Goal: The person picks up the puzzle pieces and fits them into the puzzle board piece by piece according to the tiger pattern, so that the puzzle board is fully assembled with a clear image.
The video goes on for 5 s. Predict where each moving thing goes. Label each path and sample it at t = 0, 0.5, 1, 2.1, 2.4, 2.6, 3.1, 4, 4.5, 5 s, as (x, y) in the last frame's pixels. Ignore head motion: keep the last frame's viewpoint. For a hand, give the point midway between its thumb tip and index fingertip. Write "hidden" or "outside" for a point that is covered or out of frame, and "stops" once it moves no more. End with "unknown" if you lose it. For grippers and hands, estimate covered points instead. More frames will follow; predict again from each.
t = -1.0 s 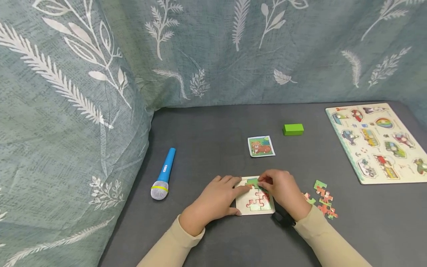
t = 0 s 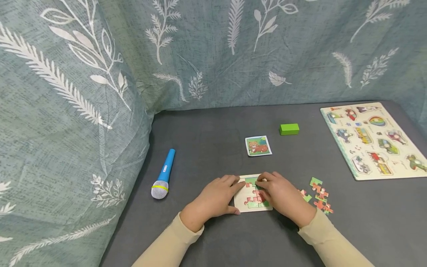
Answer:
light green puzzle corner piece: (306, 196) (306, 196) (306, 196) (306, 196) (306, 196) (306, 196) (306, 196) (306, 198) (306, 199) (278, 185)
right hand: (249, 187) (248, 188) (247, 191) (250, 191) (251, 191) (251, 191) (251, 191) (279, 186) (286, 188) (268, 181)

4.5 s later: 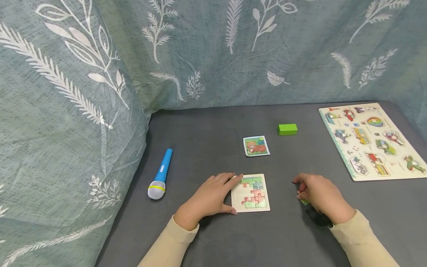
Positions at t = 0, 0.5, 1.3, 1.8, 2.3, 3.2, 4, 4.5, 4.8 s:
light green puzzle corner piece: (304, 200) (276, 186) (243, 197) (240, 200) stops
right hand: (284, 188) (266, 182) (236, 189) (235, 199) (237, 209) (238, 209) (256, 191) (300, 182) (299, 181)

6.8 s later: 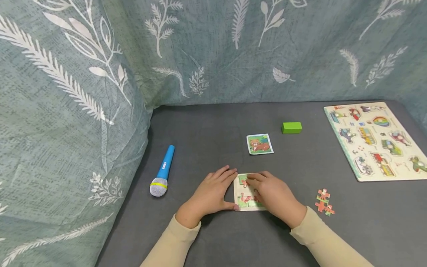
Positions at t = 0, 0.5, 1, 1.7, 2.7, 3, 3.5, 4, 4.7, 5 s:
orange puzzle center piece: (324, 208) (324, 208) (324, 208) (324, 208) (324, 208) (324, 208) (323, 208) (323, 208) (317, 200) (312, 193)
right hand: (241, 186) (238, 188) (243, 186) (245, 186) (244, 185) (246, 184) (288, 182) (308, 196) (303, 193) (297, 190)

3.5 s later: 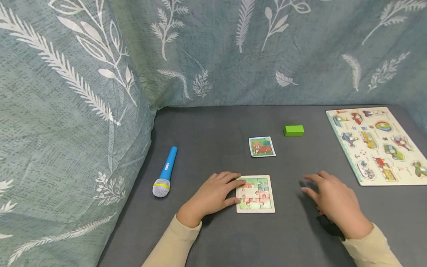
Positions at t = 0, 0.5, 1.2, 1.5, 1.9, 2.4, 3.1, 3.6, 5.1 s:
orange puzzle center piece: (325, 210) (325, 210) (319, 203) (314, 196) (286, 185) (260, 188) (253, 190) stops
right hand: (290, 184) (310, 199) (305, 196) (299, 192) (273, 183) (251, 185) (242, 188) (242, 187) (285, 190)

